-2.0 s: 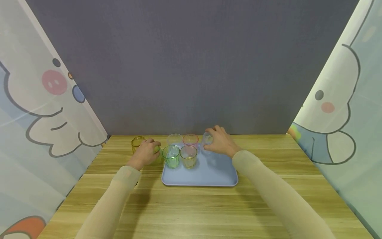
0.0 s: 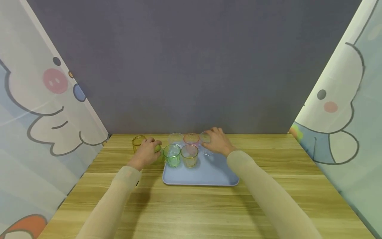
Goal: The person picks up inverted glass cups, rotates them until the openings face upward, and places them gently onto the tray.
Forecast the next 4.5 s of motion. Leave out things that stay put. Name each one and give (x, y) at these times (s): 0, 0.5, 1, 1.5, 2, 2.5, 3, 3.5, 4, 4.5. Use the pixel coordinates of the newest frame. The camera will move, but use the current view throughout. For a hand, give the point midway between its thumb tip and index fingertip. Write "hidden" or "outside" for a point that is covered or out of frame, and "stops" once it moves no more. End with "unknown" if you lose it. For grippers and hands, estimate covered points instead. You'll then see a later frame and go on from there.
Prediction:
green glass cup: (158, 151) (157, 150) (157, 149) (154, 146) (152, 143) (151, 140) (154, 138) (157, 136) (161, 136) (164, 136)
left hand: (159, 149) (158, 149) (158, 148) (152, 144) (150, 141) (147, 136) (149, 135) (152, 134) (155, 134) (157, 134)

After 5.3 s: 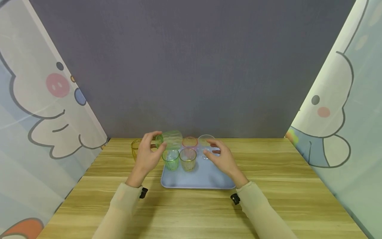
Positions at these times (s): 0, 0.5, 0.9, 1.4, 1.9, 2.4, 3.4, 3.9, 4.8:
green glass cup: (169, 140) (175, 141) (180, 143) (184, 146) (186, 147) (190, 150) (195, 153) stops
left hand: (162, 139) (166, 140) (170, 141) (174, 144) (177, 146) (181, 147) (187, 149) stops

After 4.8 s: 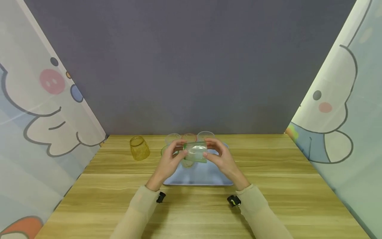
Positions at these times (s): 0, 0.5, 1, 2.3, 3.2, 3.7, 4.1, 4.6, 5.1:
green glass cup: (195, 151) (196, 152) (197, 150) (198, 156) (206, 161) (212, 162) (216, 160) (219, 158) (221, 155)
left hand: (185, 147) (183, 146) (176, 143) (155, 135) (146, 134) (144, 135) (141, 136) (139, 139) (139, 140)
right hand: (204, 149) (205, 148) (206, 146) (201, 153) (204, 160) (209, 160) (213, 158) (216, 156) (218, 153)

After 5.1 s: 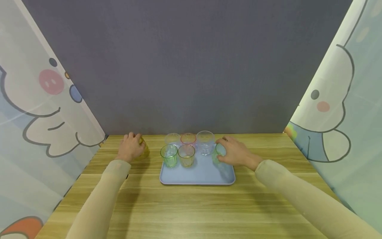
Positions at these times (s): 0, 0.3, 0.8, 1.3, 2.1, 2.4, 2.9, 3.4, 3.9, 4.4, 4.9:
green glass cup: (220, 155) (220, 152) (220, 149) (219, 147) stops
right hand: (217, 152) (218, 151) (218, 148) (217, 144) (217, 142) stops

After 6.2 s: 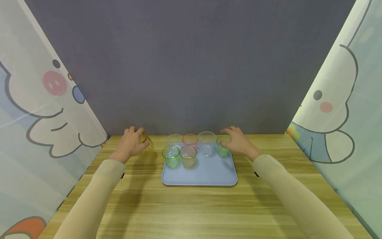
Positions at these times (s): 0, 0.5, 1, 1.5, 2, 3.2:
amber glass cup: (146, 143) (150, 141) (154, 138) (158, 137) (161, 136) (171, 140)
left hand: (143, 138) (147, 137) (149, 136) (152, 136) (153, 137) (157, 138)
right hand: (221, 138) (219, 141) (217, 142) (215, 142) (215, 141) (211, 145)

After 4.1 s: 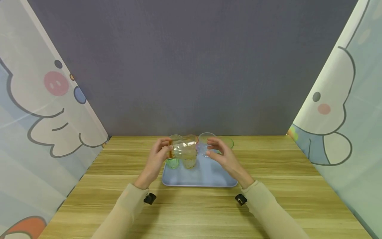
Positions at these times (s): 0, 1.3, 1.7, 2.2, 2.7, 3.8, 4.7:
amber glass cup: hidden (194, 156) (195, 155) (198, 152) (201, 151) (206, 148) (211, 149)

